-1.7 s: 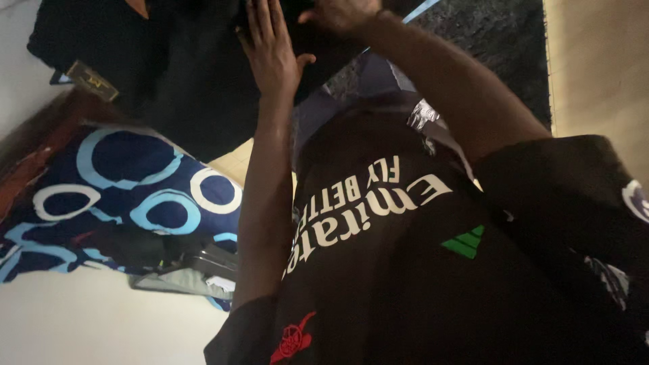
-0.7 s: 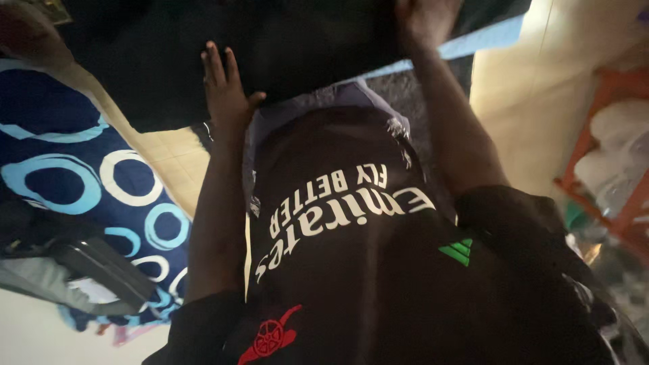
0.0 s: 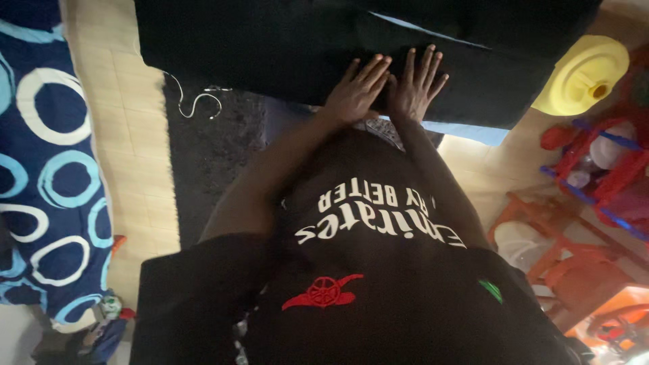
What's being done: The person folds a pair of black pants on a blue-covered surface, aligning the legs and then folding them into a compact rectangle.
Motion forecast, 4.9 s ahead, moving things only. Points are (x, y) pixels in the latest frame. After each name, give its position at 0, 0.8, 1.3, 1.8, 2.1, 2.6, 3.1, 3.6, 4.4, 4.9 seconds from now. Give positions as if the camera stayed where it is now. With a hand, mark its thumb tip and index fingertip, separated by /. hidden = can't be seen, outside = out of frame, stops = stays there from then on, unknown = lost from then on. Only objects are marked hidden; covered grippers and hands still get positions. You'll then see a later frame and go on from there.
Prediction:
left hand: (386, 115)/(387, 64) (329, 47)/(309, 4) (226, 14)/outside unknown
right hand: (392, 77)/(420, 48) (403, 85)/(433, 42) (398, 111)/(417, 59) (388, 54)/(404, 17) (342, 20)/outside outside outside outside (388, 11)/outside outside

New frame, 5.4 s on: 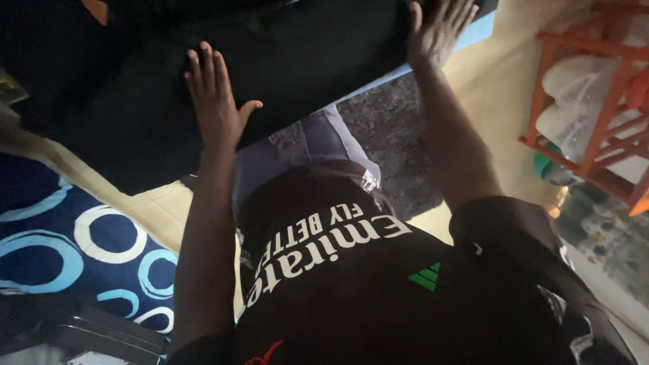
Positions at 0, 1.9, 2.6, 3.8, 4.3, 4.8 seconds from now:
black pants: (228, 51) (228, 51) (228, 51) (167, 122) (172, 114) (199, 92)
left hand: (263, 104)/(212, 53) (297, 102)/(257, 33) (240, 137)/(204, 112) (117, 155)/(75, 153) (130, 148)/(80, 151) (125, 153)/(77, 150)

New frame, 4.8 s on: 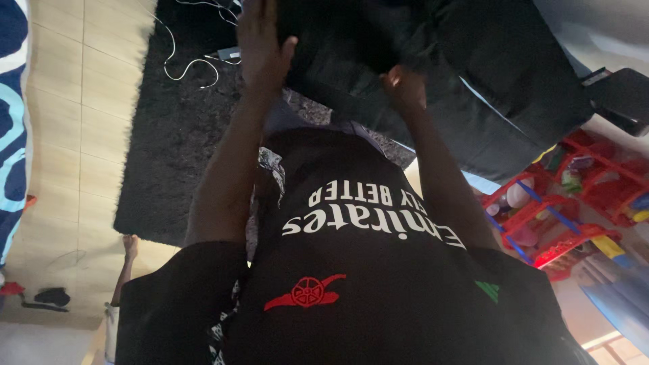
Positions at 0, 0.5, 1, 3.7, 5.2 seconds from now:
black pants: (431, 61) (434, 80) (423, 89) (482, 89) (482, 89)
left hand: (295, 40)/outside (253, 55)/(244, 58) (259, 62)/(244, 61) (399, 128)/(409, 71) (394, 104)/(406, 83)
right hand: (384, 75)/(392, 78) (354, 130)/(359, 118) (350, 131)/(352, 125) (548, 134)/(552, 140) (412, 127)/(440, 96)

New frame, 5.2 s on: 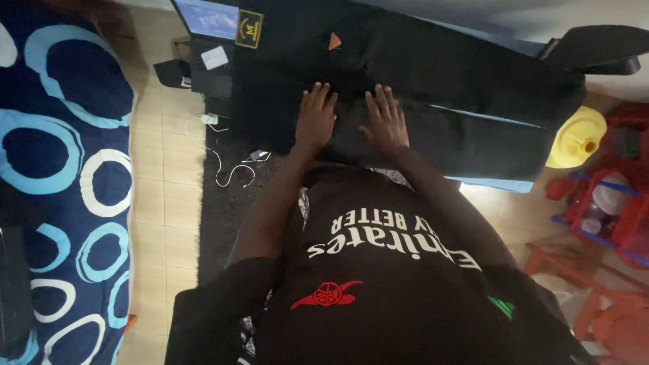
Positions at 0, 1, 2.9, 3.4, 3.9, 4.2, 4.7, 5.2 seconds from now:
black pants: (390, 91) (390, 91) (390, 91) (390, 91) (390, 91) (390, 91) (411, 72) (401, 64)
left hand: (334, 116)/(334, 94) (286, 96)/(283, 63) (309, 57)/outside (343, 102)/(348, 62) (340, 101)/(348, 72) (338, 96)/(342, 70) (309, 110)/(299, 96) (250, 112)/(267, 117)
right hand: (362, 129)/(369, 93) (338, 115)/(356, 81) unknown

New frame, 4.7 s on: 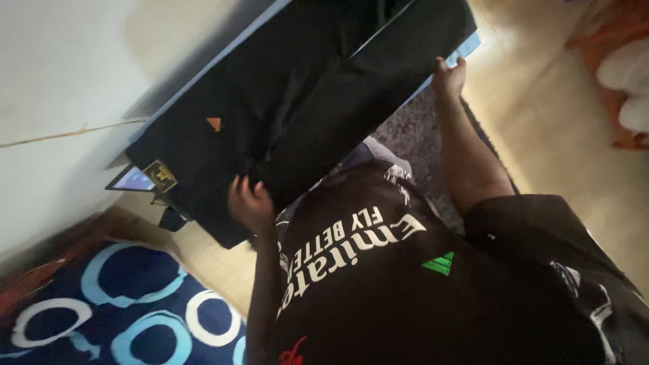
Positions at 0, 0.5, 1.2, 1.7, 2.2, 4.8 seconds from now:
black pants: (299, 106) (288, 106) (292, 93) (296, 91) (299, 104) (319, 105)
left hand: (260, 186)/(245, 182) (226, 218)/(240, 209) (240, 165)/(248, 162) (256, 154)/(263, 158) (260, 150)/(265, 158) (303, 121)/(246, 94)
right hand: (430, 63)/(446, 60) (450, 32)/(453, 46) outside outside outside (361, 50)/(369, 2)

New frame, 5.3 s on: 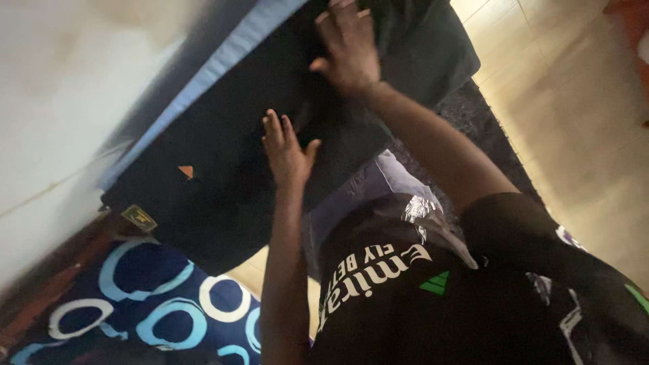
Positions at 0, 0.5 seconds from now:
left hand: (317, 141)/(279, 116) (330, 147)/(289, 109)

